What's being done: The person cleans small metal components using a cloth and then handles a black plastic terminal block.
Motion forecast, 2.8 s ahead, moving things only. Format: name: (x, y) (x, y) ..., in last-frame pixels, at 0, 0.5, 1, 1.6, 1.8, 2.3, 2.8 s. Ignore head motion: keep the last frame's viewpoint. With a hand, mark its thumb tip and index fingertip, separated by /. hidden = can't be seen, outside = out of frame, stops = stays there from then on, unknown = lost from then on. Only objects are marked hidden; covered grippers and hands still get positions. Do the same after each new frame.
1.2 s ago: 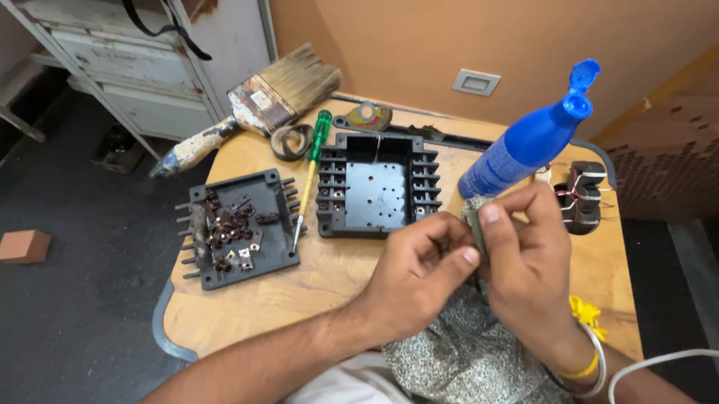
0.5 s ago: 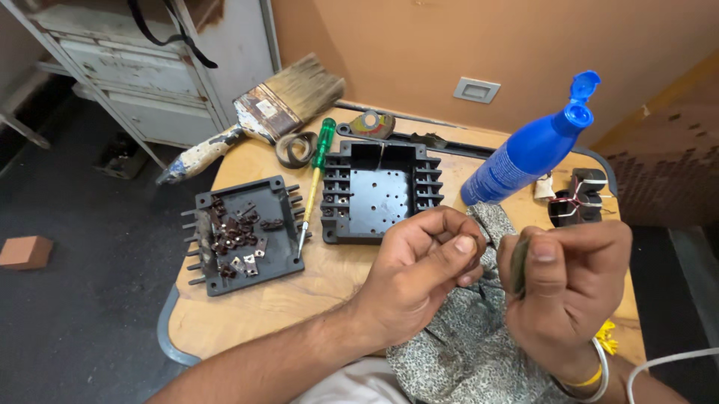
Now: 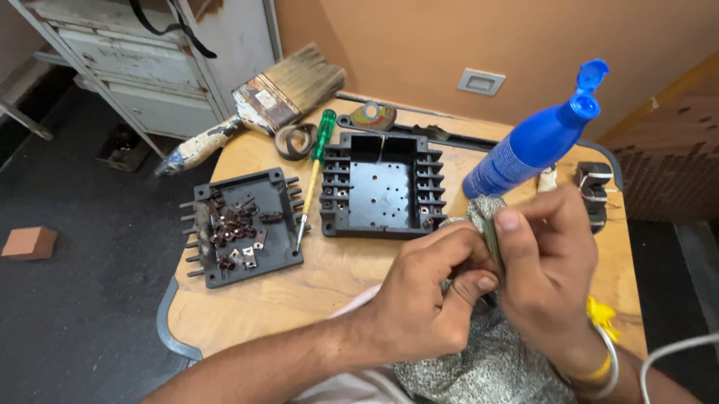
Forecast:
folded gray-green abrasive sheet: (493, 245) (490, 261) (475, 267) (545, 274) (547, 269) (553, 224) (503, 268)
small metal contact piece: hidden hidden hidden (485, 266) (488, 260) (494, 246) hidden
left hand: (481, 275)/(478, 274) (484, 273)/(485, 274) (467, 236)/(473, 236) (464, 253)/(461, 248) (470, 263)/(472, 249) (476, 257)/(484, 248) (484, 264)/(492, 260)
right hand: (508, 226)/(516, 236) (512, 241)/(521, 243) (494, 246)/(502, 247) (494, 273)/(504, 252) (501, 266)/(510, 256) (566, 236)/(532, 253) (521, 232)/(505, 278)

